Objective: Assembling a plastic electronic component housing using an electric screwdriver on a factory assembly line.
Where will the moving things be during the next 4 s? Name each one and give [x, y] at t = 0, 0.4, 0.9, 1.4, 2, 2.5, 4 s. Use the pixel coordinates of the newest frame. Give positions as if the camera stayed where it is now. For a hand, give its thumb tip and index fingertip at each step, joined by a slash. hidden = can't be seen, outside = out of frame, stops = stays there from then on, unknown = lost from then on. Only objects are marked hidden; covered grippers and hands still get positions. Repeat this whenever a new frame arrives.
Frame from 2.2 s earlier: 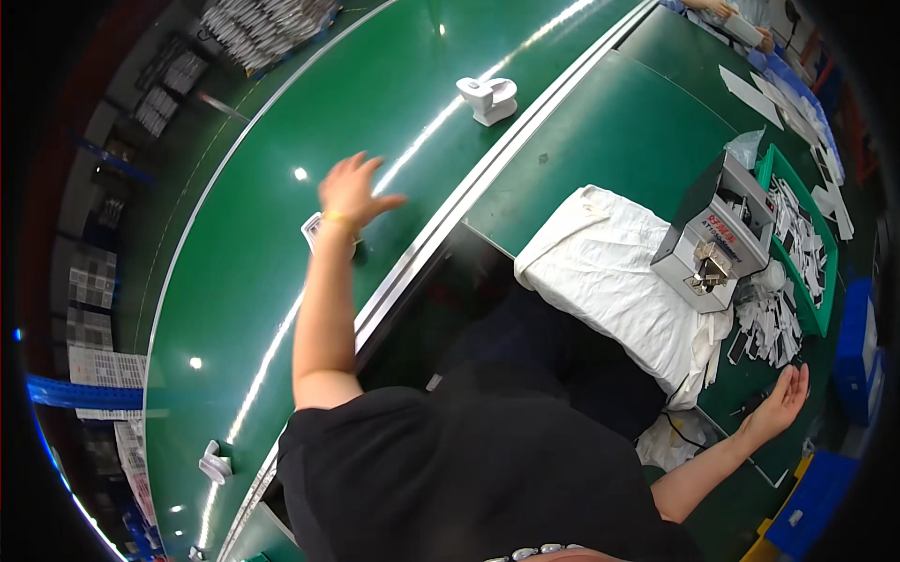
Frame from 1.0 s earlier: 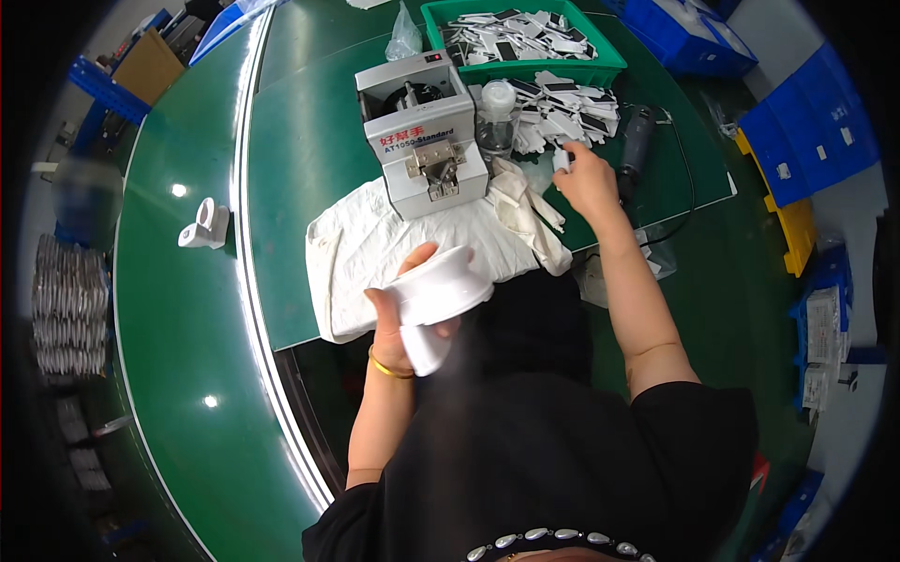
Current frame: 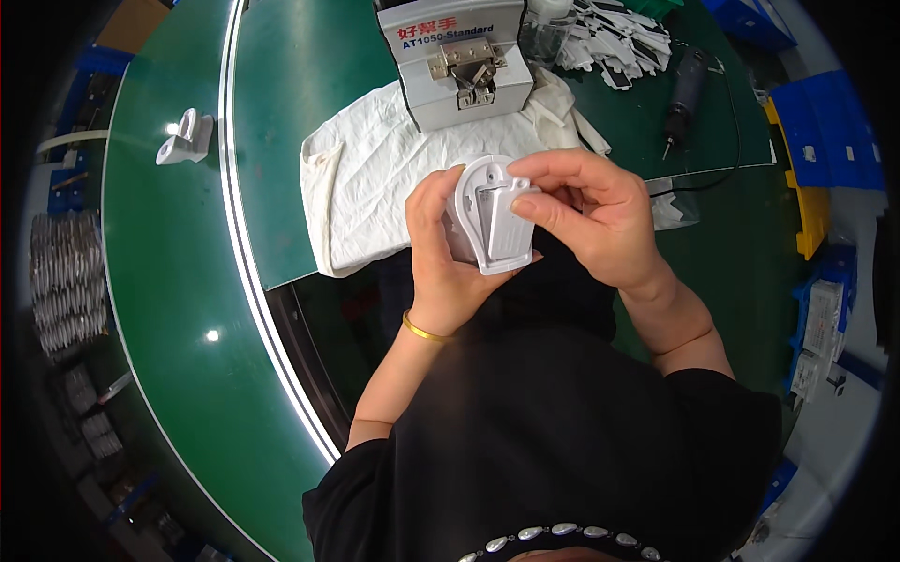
white toilet-shaped plastic housing: [488, 214] [492, 221] [490, 212] [488, 218] [483, 217] [478, 229] [483, 210]
white battery cover: [510, 221] [505, 234] [494, 243] [492, 228] [487, 228] [482, 233] [491, 216]
small white rag: [562, 112] [562, 112] [562, 112] [562, 112] [562, 112] [562, 112] [535, 123]
left hand: [529, 255]/[456, 171] [532, 262]/[461, 179] [483, 236]/[443, 170] [503, 251]/[471, 178] [497, 251]/[460, 171] [515, 283]/[459, 178] [511, 256]/[461, 172]
right hand: [522, 209]/[510, 172] [516, 220]/[507, 171] [500, 233]/[493, 155] [501, 201]/[482, 160] [495, 192]/[477, 160] [529, 151]/[526, 114] [582, 148]/[539, 135]

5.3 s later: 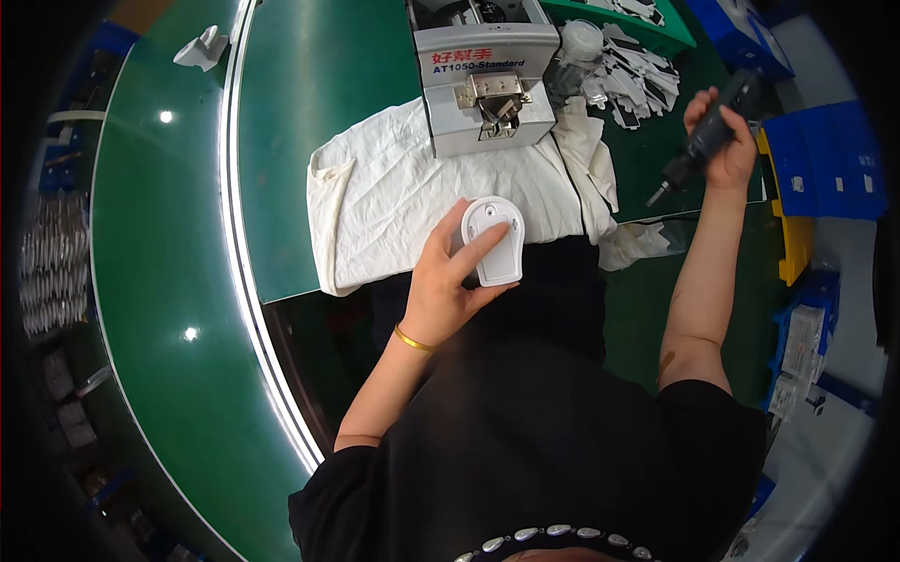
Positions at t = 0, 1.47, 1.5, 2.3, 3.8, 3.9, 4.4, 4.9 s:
white toilet-shaped plastic housing: [492, 240] [496, 239] [496, 239] [497, 240] [181, 194] [188, 147] stops
white toilet-shaped plastic housing: hidden hidden hidden [290, 530] [290, 530] [290, 530] [269, 487] [576, 187]
dark electric screwdriver: [712, 133] [660, 140] [658, 139] [642, 128] hidden hidden [688, 129] [688, 129]
left hand: [503, 282]/[500, 224] [509, 276]/[511, 224] [509, 276]/[510, 224] [509, 279]/[511, 225] [219, 205]/[194, 216] [216, 246]/[185, 258] [266, 486]/[258, 483] [502, 240]/[490, 176]
right hand: [718, 111]/[704, 85] [511, 165]/[529, 108] [508, 165]/[528, 107] [497, 159]/[517, 86] [664, 92]/[685, 77] [637, 97]/[653, 72] [526, 162]/[523, 124] [538, 248]/[553, 155]

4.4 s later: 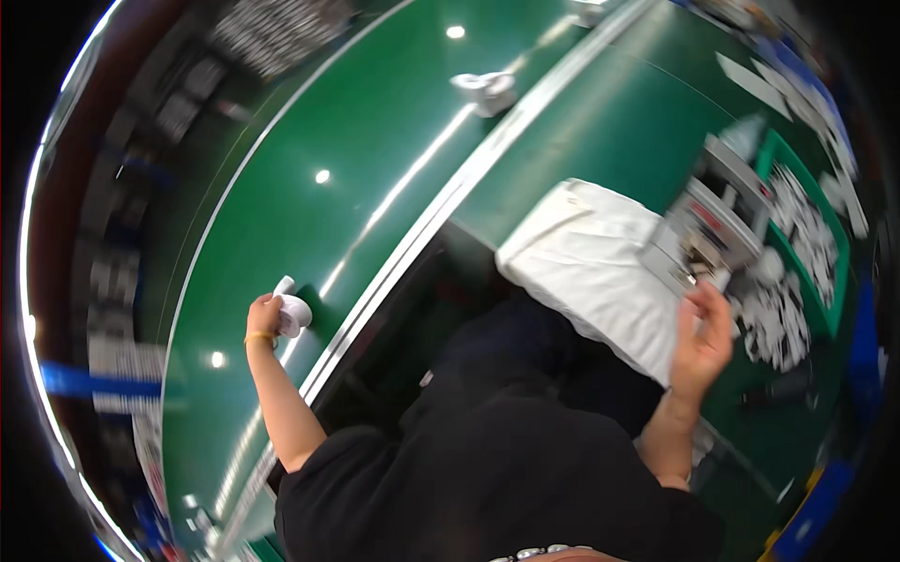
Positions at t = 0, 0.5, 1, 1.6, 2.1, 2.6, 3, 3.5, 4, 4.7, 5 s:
white toilet-shaped plastic housing: [290, 311] [701, 329] [668, 327] [652, 315] [644, 320] [648, 321] [633, 327] [624, 329] [620, 336] stops
white battery cover: hidden hidden [764, 330] [681, 325] [640, 328] [636, 339] [625, 336] [616, 339] [615, 347] stops
dark electric screwdriver: [780, 388] [780, 388] [780, 388] [780, 388] [780, 388] [780, 388] [780, 378] [789, 364] [775, 229] [765, 328] [757, 332]
left hand: [272, 311]/[268, 304] [635, 326]/[656, 290] [626, 384]/[660, 260] [631, 373]/[659, 255] [624, 379]/[656, 262] [637, 336]/[651, 259] [613, 385]/[640, 266] [603, 371]/[642, 311] [597, 373]/[641, 337] [604, 368]/[643, 339] [603, 368]/[644, 338]
right hand: [680, 303]/[698, 277] [646, 352]/[698, 310] [758, 334]/[776, 317] [695, 332]/[714, 299] [656, 328]/[678, 288] [648, 334]/[677, 295] [788, 348]/[801, 359] [803, 375]/[814, 336] [736, 216]/[774, 196] [699, 281]/[729, 259] [686, 285]/[715, 264]

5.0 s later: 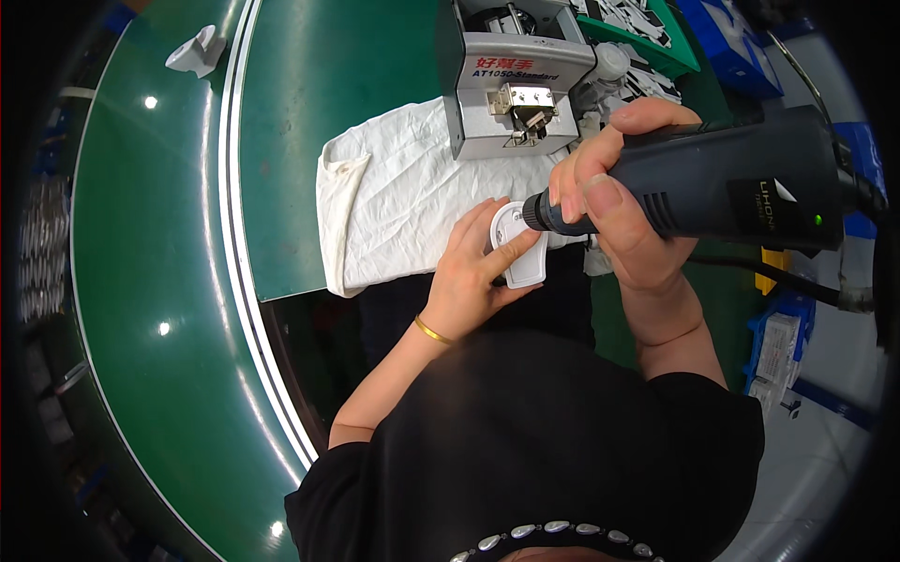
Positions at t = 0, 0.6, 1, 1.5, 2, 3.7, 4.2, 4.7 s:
white toilet-shaped plastic housing: [519, 244] [520, 243] [509, 241] [494, 237] [323, 176] [174, 88] stops
dark electric screwdriver: [696, 183] [685, 178] [683, 169] [702, 148] [666, 144] [686, 144] stops
right hand: [573, 186]/[591, 132] [562, 184]/[577, 148] [554, 194]/[579, 120] [688, 124]/[702, 127] [672, 121]/[690, 124] [803, 414]/[811, 400] [784, 357]/[785, 353] [806, 413]/[809, 382]

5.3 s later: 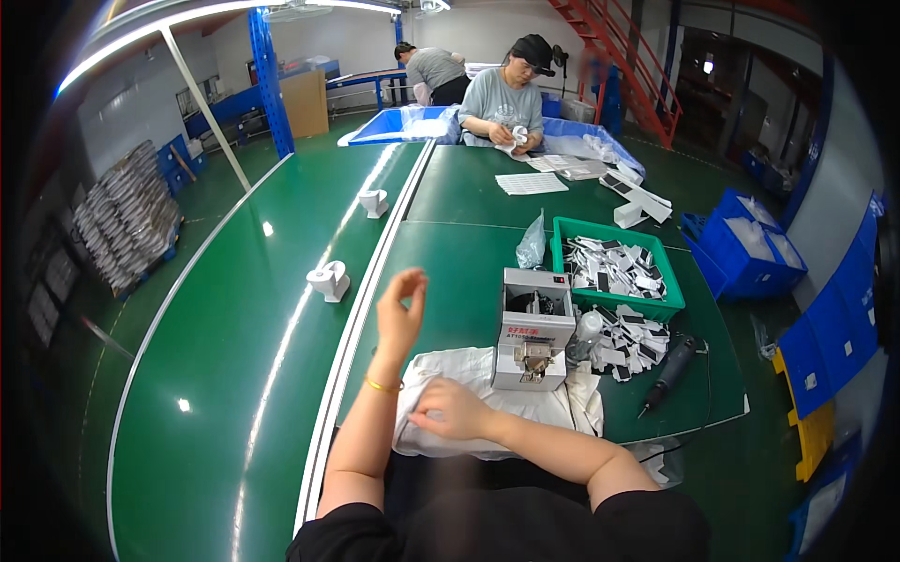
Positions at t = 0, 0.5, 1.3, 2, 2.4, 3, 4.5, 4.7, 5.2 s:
left hand: [421, 286]/[420, 272] [446, 327]/[446, 322] [461, 323]/[461, 321] [448, 329]/[448, 325] [448, 331]/[448, 326] [446, 327]/[446, 326] stops
right hand: [416, 419]/[424, 417] [419, 408]/[430, 410] [453, 384]/[463, 396] [437, 404]/[444, 412] [429, 404]/[436, 414] [424, 398]/[435, 411] stops

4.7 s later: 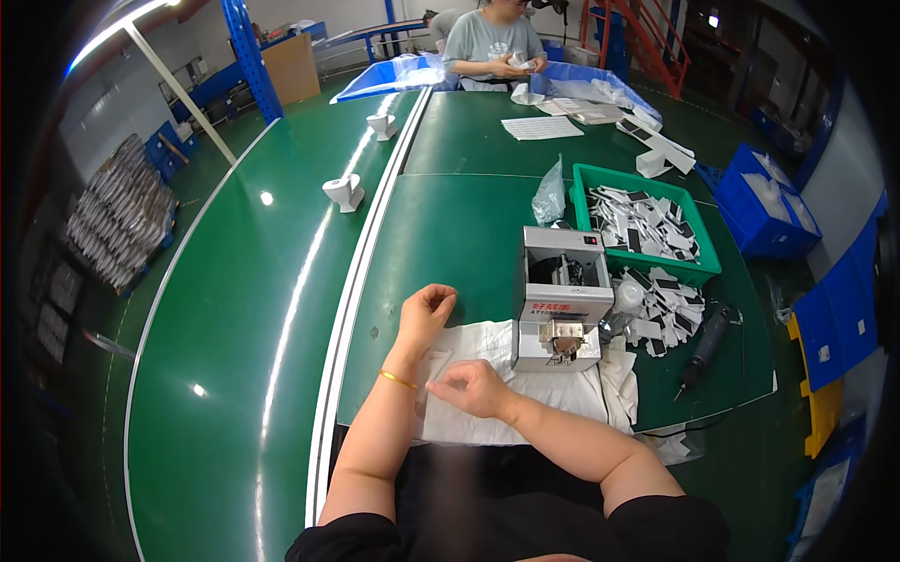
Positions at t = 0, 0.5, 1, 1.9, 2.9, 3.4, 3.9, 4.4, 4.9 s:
left hand: [452, 296]/[451, 295] [449, 296]/[448, 294] [448, 296]/[447, 294] [446, 297]/[446, 295] [441, 289]/[419, 301] [415, 278]/[403, 302] [419, 271]/[409, 303] [394, 308]/[390, 318] [431, 395]/[399, 359]
right hand: [429, 387]/[446, 393] [426, 385]/[445, 390] [425, 382]/[445, 392] [425, 386]/[443, 395] [424, 389]/[443, 396] [428, 375]/[463, 388] [432, 368]/[465, 383] [433, 366]/[466, 381] [443, 375]/[467, 388]

